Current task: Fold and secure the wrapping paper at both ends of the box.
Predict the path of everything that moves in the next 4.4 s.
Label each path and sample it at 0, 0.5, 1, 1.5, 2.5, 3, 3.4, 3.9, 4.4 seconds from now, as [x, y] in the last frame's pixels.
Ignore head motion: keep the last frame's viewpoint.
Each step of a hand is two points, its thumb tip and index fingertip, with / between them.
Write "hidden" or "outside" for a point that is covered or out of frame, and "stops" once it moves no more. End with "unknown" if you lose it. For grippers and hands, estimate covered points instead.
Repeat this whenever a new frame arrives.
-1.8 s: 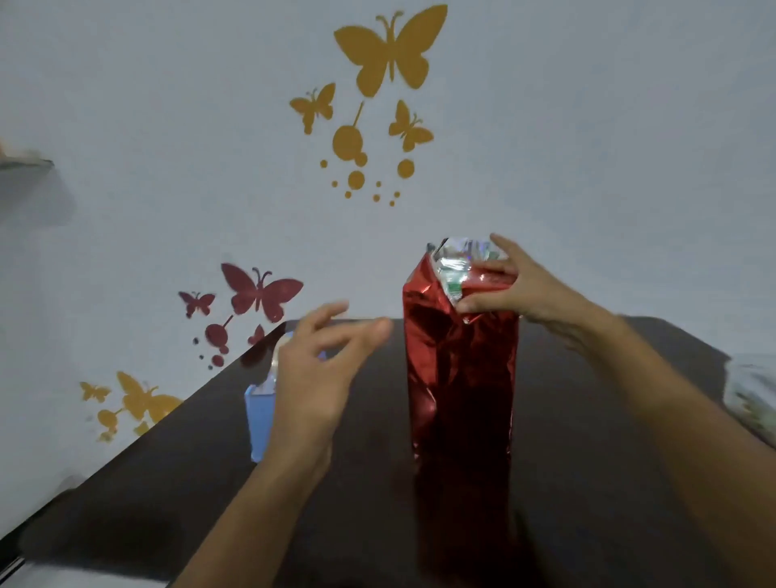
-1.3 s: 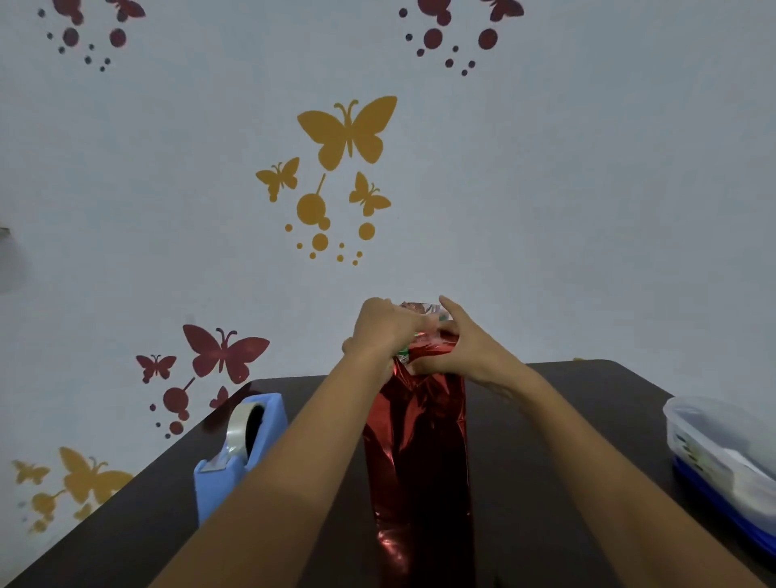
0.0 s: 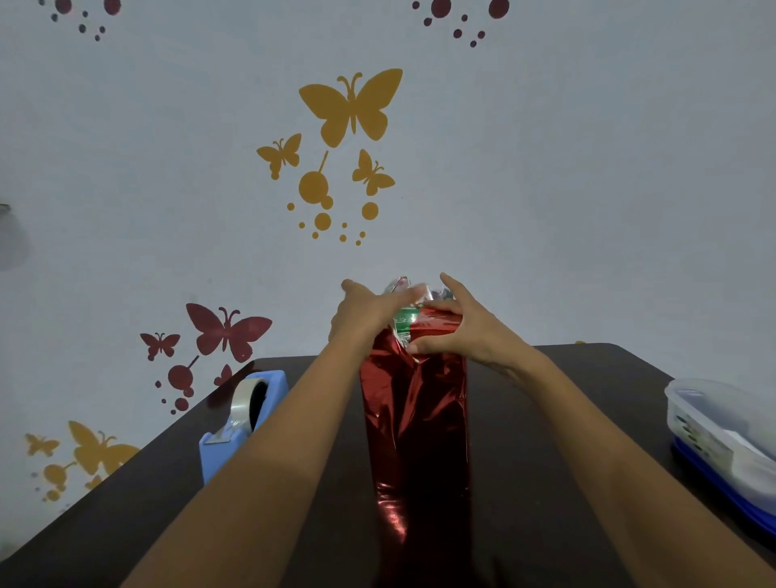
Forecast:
box wrapped in red foil paper: [416, 394] [413, 388] [417, 378] [411, 378] [411, 386] stops
left hand: [422, 287]/[360, 288] [358, 263]/[366, 296] [360, 249]/[356, 234] [344, 208]/[340, 204] [382, 323]/[409, 283] [371, 331]/[386, 300] [372, 320]/[386, 300] [354, 293]/[374, 285] [350, 287]/[360, 284]
right hand: [408, 346]/[438, 270] [428, 363]/[476, 272] [412, 371]/[492, 283] [404, 373]/[485, 282] [407, 377]/[476, 288] [413, 375]/[475, 290] [412, 376]/[471, 291] stops

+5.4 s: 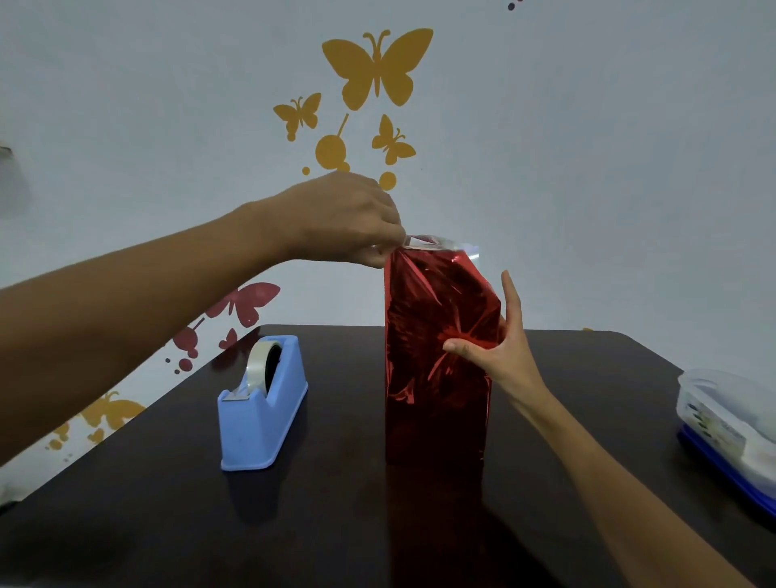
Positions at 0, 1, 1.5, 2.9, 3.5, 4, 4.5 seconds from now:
box wrapped in red foil paper: [439, 353] [439, 364] [437, 360] [438, 365] [438, 360] [436, 369] [436, 368]
left hand: [392, 232]/[378, 236] [431, 290]/[432, 281] [417, 268]/[428, 272] [410, 269]/[418, 280] [416, 289]/[423, 281] [417, 290]/[425, 283] [423, 295]/[430, 284]
right hand: [442, 346]/[499, 270] [446, 350]/[499, 263] [467, 282]/[456, 261] [417, 268]/[423, 282] [448, 276]/[478, 234] [421, 268]/[417, 265] [420, 303]/[414, 286]

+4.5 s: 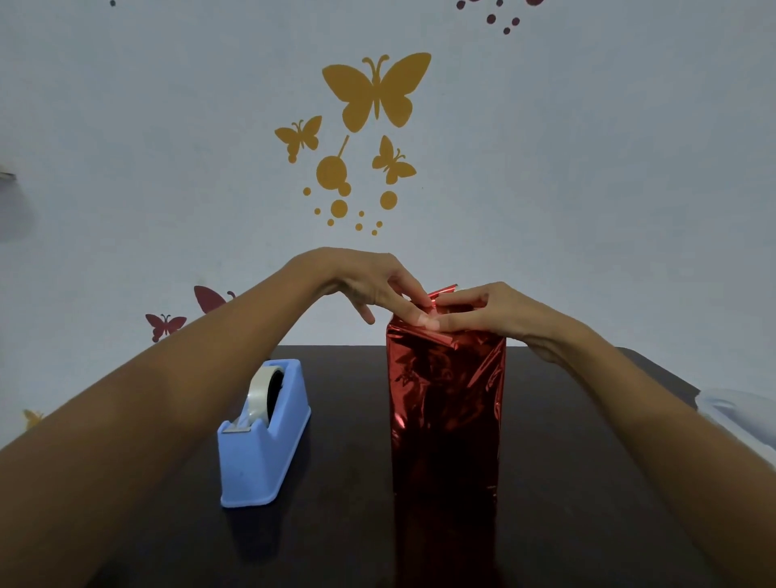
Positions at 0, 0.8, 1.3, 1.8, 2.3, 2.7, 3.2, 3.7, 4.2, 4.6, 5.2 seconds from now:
piece of clear tape: hidden hidden hidden hidden hidden hidden [263, 412] [416, 291] [442, 287] [450, 292] [443, 289]
left hand: [430, 319]/[436, 306] [302, 357]/[291, 356] [257, 421]/[240, 431] [257, 401]/[255, 405] [265, 426]/[263, 429] [264, 426]/[255, 426] [275, 412]/[278, 402] [416, 289]/[418, 281] [417, 306]/[438, 290] [405, 300]/[448, 284] [396, 281]/[402, 254]
right hand: [428, 328]/[421, 310] [429, 324]/[429, 300] [430, 324]/[428, 307] [430, 330]/[421, 308] [432, 330]/[420, 311] [430, 325]/[424, 303] [433, 331]/[431, 300] [427, 325]/[427, 291] [443, 288]/[431, 312] [438, 299]/[444, 313] [445, 300]/[455, 315]

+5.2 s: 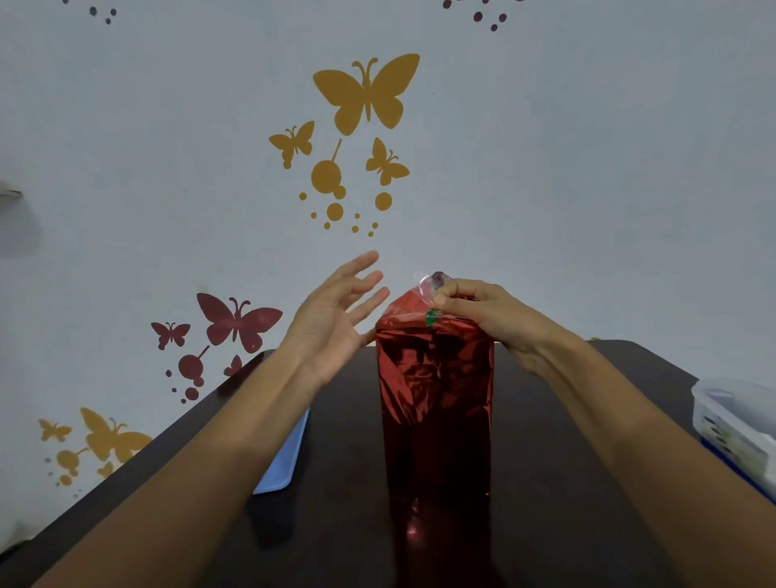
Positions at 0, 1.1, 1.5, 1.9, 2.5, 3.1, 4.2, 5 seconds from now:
piece of clear tape: [428, 289] [369, 291] [398, 306] [391, 312] [357, 254] [438, 288] [429, 313] hidden
left hand: [381, 282]/[386, 255] [352, 285]/[346, 244] [393, 330]/[377, 274] [389, 322]/[403, 289] [355, 246]/[396, 254] [445, 289]/[446, 286] [431, 308]/[439, 317] [371, 326]/[383, 280]
right hand: [431, 299]/[440, 313] [461, 257]/[444, 252] [438, 271]/[411, 290] [414, 325]/[407, 304] [426, 329]/[416, 304] [426, 330]/[412, 304] [423, 331]/[410, 303] [428, 282]/[410, 280]

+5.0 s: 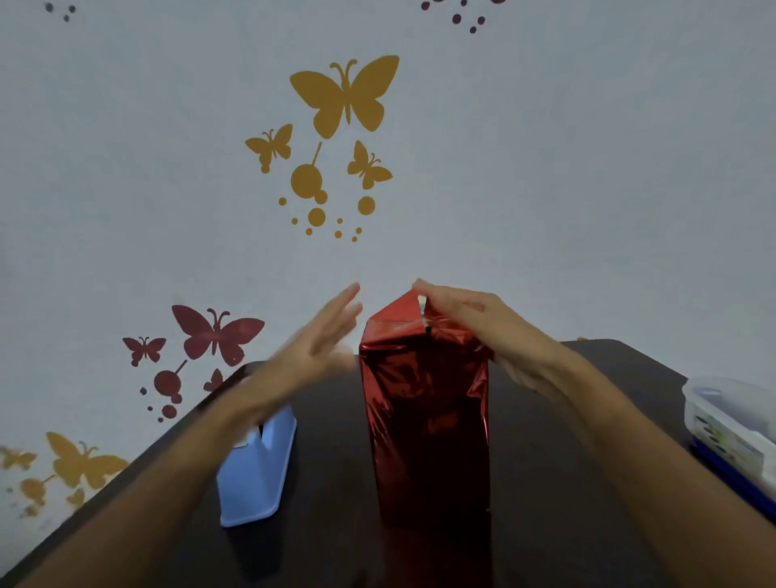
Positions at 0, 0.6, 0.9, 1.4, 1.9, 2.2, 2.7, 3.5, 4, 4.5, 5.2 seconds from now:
box wrapped in red foil paper: [428, 410] [425, 410] [415, 373] [421, 402] [419, 399] [419, 397] [416, 395] [420, 398] [422, 402] stops
left hand: [361, 342]/[371, 289] [403, 387]/[386, 335] [459, 382]/[375, 326] [416, 352]/[426, 302] [405, 355]/[427, 303] [399, 317]/[408, 294] [390, 298]/[387, 275] [382, 316]/[373, 300] [387, 316]/[381, 301] [374, 319]/[376, 323] [375, 314]/[381, 323]
right hand: [421, 292]/[400, 288] [521, 182]/[509, 181] [460, 280]/[431, 315] [436, 364]/[464, 284] [439, 371]/[455, 287] [402, 310]/[398, 274] [381, 322]/[381, 272] [387, 279]/[393, 283] [382, 265]/[386, 266] [400, 247]/[394, 246] [400, 289]/[399, 304]

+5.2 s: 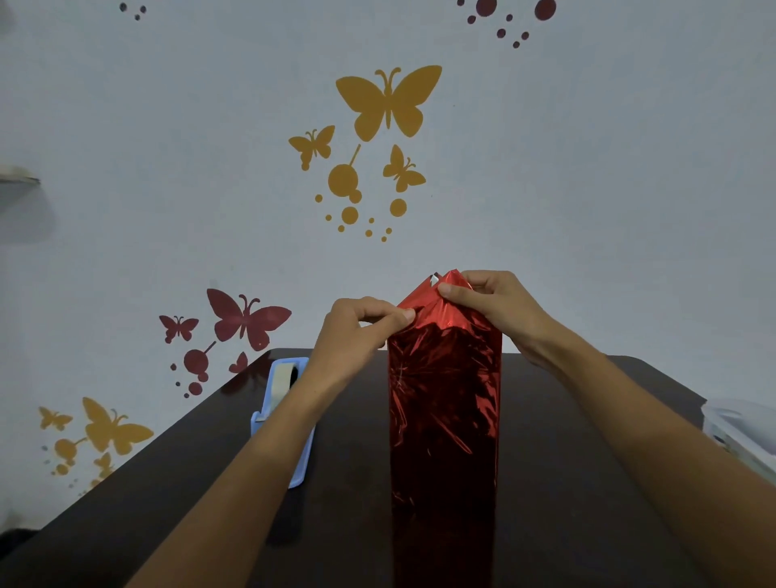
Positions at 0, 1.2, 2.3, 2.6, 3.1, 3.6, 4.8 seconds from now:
left hand: [412, 309]/[415, 318] [436, 293]/[434, 285] [434, 305]/[422, 301] [438, 305]/[431, 294] [439, 312]/[403, 301] [432, 305]/[419, 314] [286, 401]/[282, 398]
right hand: [437, 288]/[434, 301] [449, 281]/[463, 280] [435, 293]/[432, 313] [438, 310]/[443, 320] [441, 305]/[446, 316] [434, 318]/[445, 326] [440, 317]/[451, 318]

